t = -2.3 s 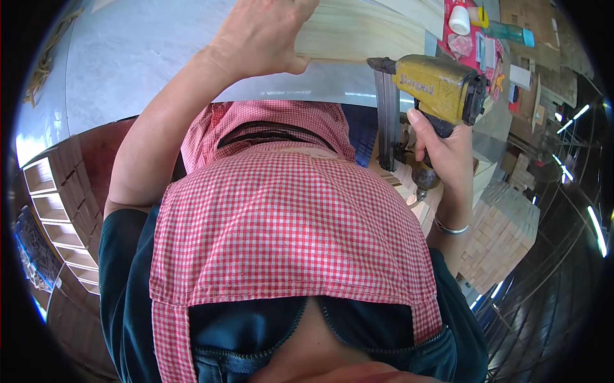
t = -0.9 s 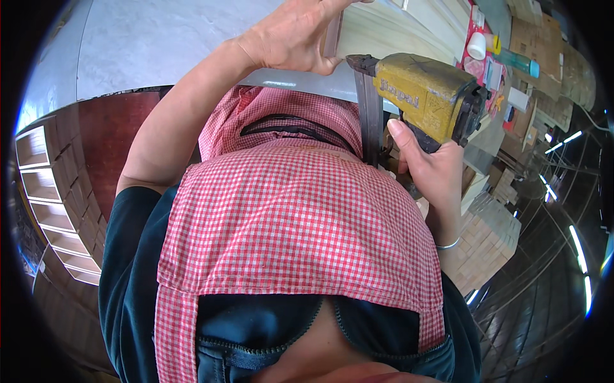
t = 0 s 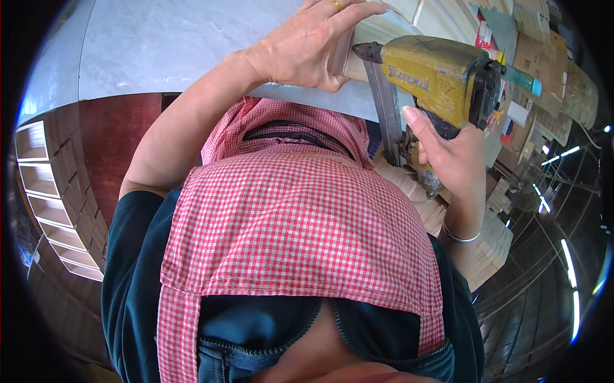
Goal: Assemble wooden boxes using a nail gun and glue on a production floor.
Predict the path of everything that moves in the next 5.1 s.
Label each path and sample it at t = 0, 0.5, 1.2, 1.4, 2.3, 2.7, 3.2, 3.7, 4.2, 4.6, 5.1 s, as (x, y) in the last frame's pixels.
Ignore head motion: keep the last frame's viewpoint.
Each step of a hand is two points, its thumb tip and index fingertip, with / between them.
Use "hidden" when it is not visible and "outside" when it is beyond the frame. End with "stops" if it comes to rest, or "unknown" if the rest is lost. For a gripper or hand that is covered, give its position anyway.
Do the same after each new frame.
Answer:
yellow pneumatic nail gun: (432, 77) (459, 58) (452, 42) (450, 41) (481, 80) (482, 79) (493, 113) (450, 104) stops
rectangular wooden box with bottom: (369, 53) (372, 61) (368, 62) (369, 59) (383, 66) (384, 68) (391, 66) (168, 48) (79, 184) (40, 270) hidden
left hand: (352, 74)/(385, 7) (360, 36)/(348, 9) (359, 28)/(343, 14) (359, 28)/(341, 10) (383, 83)/(412, 49) (387, 79)/(412, 49) (381, 77)/(412, 47) (142, 60)/(176, 40) (139, 136)/(118, 120) (69, 167)/(55, 159) (35, 143)/(31, 143)
right hand: (410, 117)/(417, 104) (436, 90)/(440, 89) (431, 79)/(436, 84) (437, 79)/(441, 85) (461, 101)/(461, 107) (462, 101)/(460, 106) (474, 121)/(474, 125) (439, 116)/(453, 116) (457, 100)/(466, 103) (429, 41)/(442, 35) (412, 50)/(425, 43)

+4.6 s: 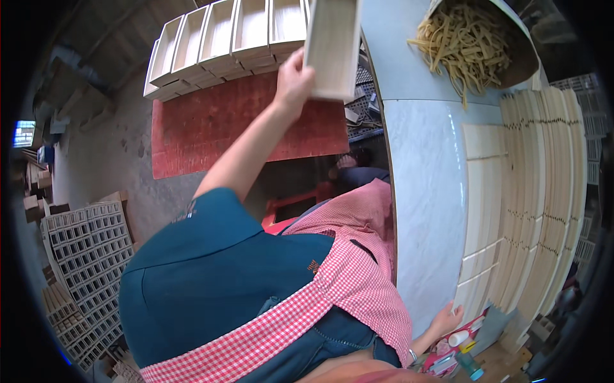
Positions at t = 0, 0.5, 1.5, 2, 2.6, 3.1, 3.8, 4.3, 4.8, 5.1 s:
rectangular wooden box with bottom: (333, 43) (331, 9) (132, 79) (144, 72) stops
grooved wooden strip for a box frame: (484, 206) (484, 206) (484, 206) (484, 206) (484, 206) (471, 229) (477, 245) (445, 258) stops
left hand: (313, 74)/(317, 52) (317, 16)/(312, 7) (126, 86)/(123, 85) (150, 68)/(150, 65) (190, 72)/(180, 69) (460, 147)/(488, 156) (445, 194)/(457, 197) (445, 213)/(455, 210) (433, 228)/(453, 209) (416, 233)/(453, 210)
right hand: (453, 303)/(460, 306) (441, 300)/(448, 303) (463, 247)/(471, 248) (450, 257)/(462, 257) (449, 305)/(458, 304) (448, 306)/(458, 305) (451, 284)/(457, 282) (429, 271)/(436, 277) (429, 271)/(436, 278) (425, 265)/(441, 257)

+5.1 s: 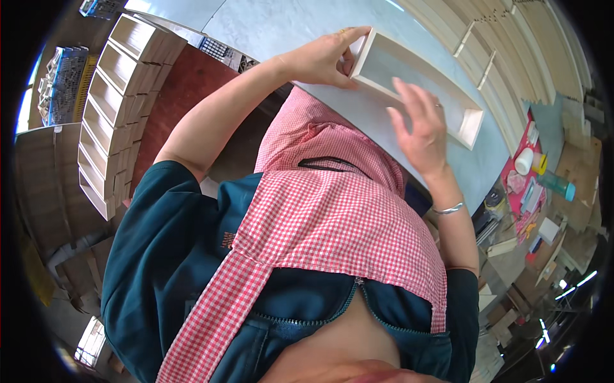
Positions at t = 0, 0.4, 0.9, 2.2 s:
grooved wooden strip for a box frame: (416, 86) (421, 90) (405, 93) (420, 90)
tan rubber band: hidden hidden outside (393, 78)
left hand: (353, 86)/(369, 33) (361, 89)/(376, 40) (363, 88)/(377, 45) (349, 79)/(368, 29)
right hand: (396, 110)/(399, 86) (367, 108)/(357, 81) outside (340, 112)/(345, 112)

